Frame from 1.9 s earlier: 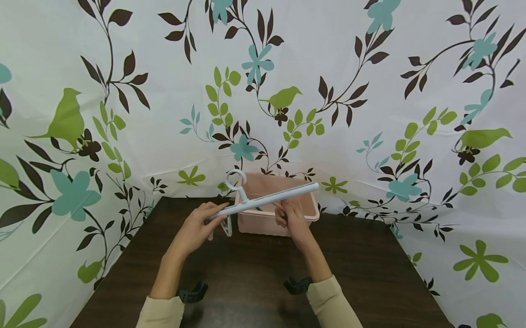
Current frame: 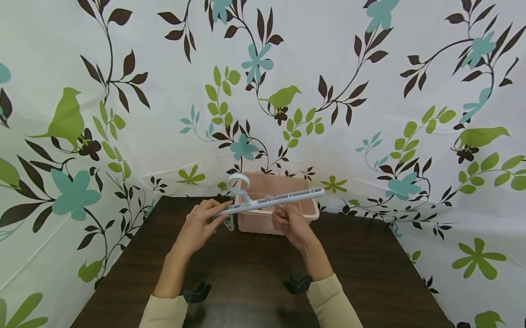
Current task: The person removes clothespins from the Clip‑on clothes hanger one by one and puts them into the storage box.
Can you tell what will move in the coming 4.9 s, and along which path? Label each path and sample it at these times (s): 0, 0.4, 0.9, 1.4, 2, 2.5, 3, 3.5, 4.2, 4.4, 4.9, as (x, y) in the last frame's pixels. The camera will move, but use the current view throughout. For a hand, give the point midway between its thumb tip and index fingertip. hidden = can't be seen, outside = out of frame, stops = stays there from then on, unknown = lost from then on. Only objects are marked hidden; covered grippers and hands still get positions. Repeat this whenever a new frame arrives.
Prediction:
pale pink clothespin: (280, 209) (279, 207) (279, 202) (278, 202) (289, 191) (287, 181) (283, 182) (282, 185) hidden hidden hidden
right hand: (279, 207) (279, 208) (281, 209) (275, 202) (286, 185) (281, 180) (277, 181) (275, 182) (283, 183) (286, 183) (315, 174)

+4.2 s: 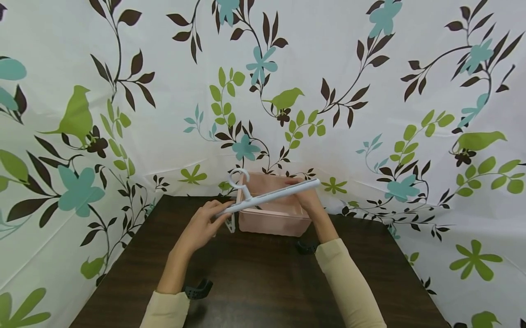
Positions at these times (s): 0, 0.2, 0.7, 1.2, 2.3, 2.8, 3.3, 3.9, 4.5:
light blue clip-on hanger: (251, 201) (251, 201) (248, 202) (249, 205) (256, 214) (259, 212) (276, 200) (289, 196) (287, 199)
orange clothespin: hidden hidden hidden hidden (187, 222) (189, 218) (213, 196) (220, 187) (218, 188)
pale pink clothespin: hidden hidden hidden hidden hidden hidden (233, 206) (242, 197) (239, 201)
white clothespin: (231, 223) (231, 223) (228, 224) (228, 225) (232, 228) (234, 228) (250, 209) (263, 205) (260, 208)
left hand: (228, 211) (228, 212) (226, 211) (226, 215) (232, 218) (232, 215) (228, 199) (222, 192) (217, 191)
right hand: (284, 184) (287, 183) (317, 174) (316, 183) (285, 218) (283, 219) (300, 210) (314, 209) (311, 214)

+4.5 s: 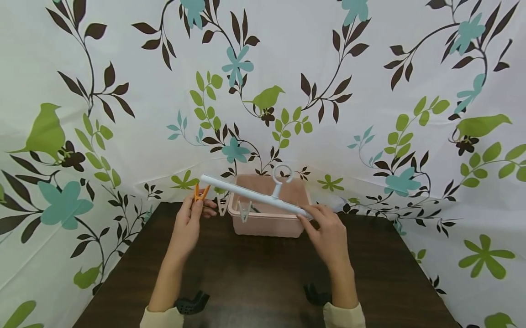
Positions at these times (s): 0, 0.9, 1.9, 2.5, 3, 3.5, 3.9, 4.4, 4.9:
light blue clip-on hanger: (272, 200) (265, 214) (266, 217) (265, 218) (265, 218) (266, 218) (267, 219) (271, 213) (276, 209)
orange clothespin: (200, 193) (195, 202) (193, 204) (194, 203) (197, 202) (200, 202) (200, 203) (197, 204) (209, 209)
pale pink clothespin: (222, 205) (218, 219) (219, 221) (217, 221) (218, 221) (220, 222) (221, 221) (227, 213) (231, 208)
white clothespin: (244, 211) (237, 225) (237, 228) (236, 229) (237, 229) (238, 229) (241, 230) (246, 223) (250, 217)
left hand: (198, 197) (198, 202) (197, 205) (194, 208) (195, 210) (196, 209) (196, 207) (195, 208) (209, 207)
right hand: (297, 215) (286, 230) (286, 229) (283, 232) (283, 232) (284, 231) (284, 233) (290, 228) (294, 225)

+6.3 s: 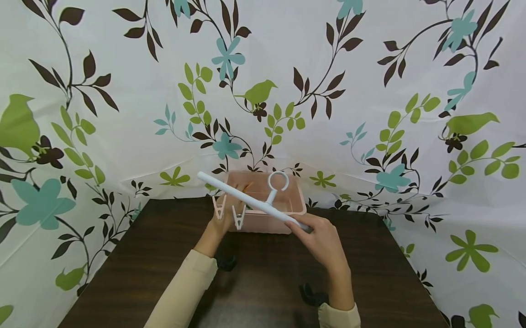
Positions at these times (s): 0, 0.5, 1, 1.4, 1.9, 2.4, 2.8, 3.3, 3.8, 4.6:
pale pink clothespin: (219, 208) (218, 209) (219, 207) (220, 204) (219, 202) (221, 195) stops

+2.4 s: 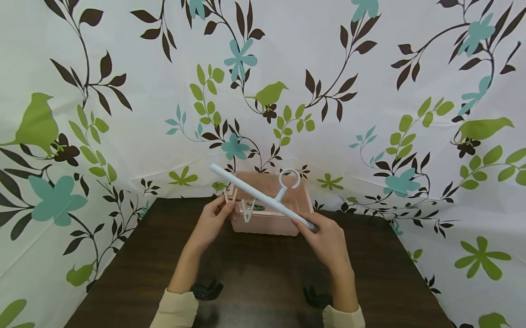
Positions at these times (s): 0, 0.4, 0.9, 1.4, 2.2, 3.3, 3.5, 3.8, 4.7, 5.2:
white clothespin: (247, 210) (247, 212) (250, 215) (248, 215) (248, 216) (249, 216) (249, 218) (247, 218) (255, 212) (258, 208)
left hand: (233, 203) (230, 203) (228, 204) (227, 202) (228, 200) (222, 207) (222, 205) (222, 203) (218, 192) (230, 197)

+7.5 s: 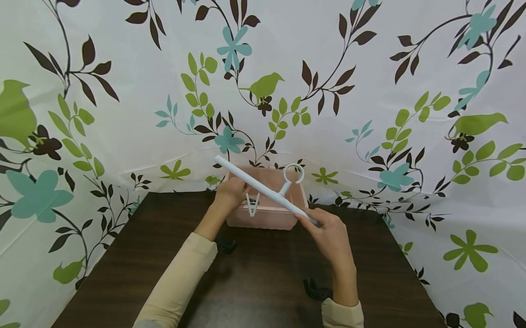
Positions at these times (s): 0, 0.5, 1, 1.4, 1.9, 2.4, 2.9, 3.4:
left hand: (245, 190) (242, 188) (232, 195) (241, 200) (251, 208) stops

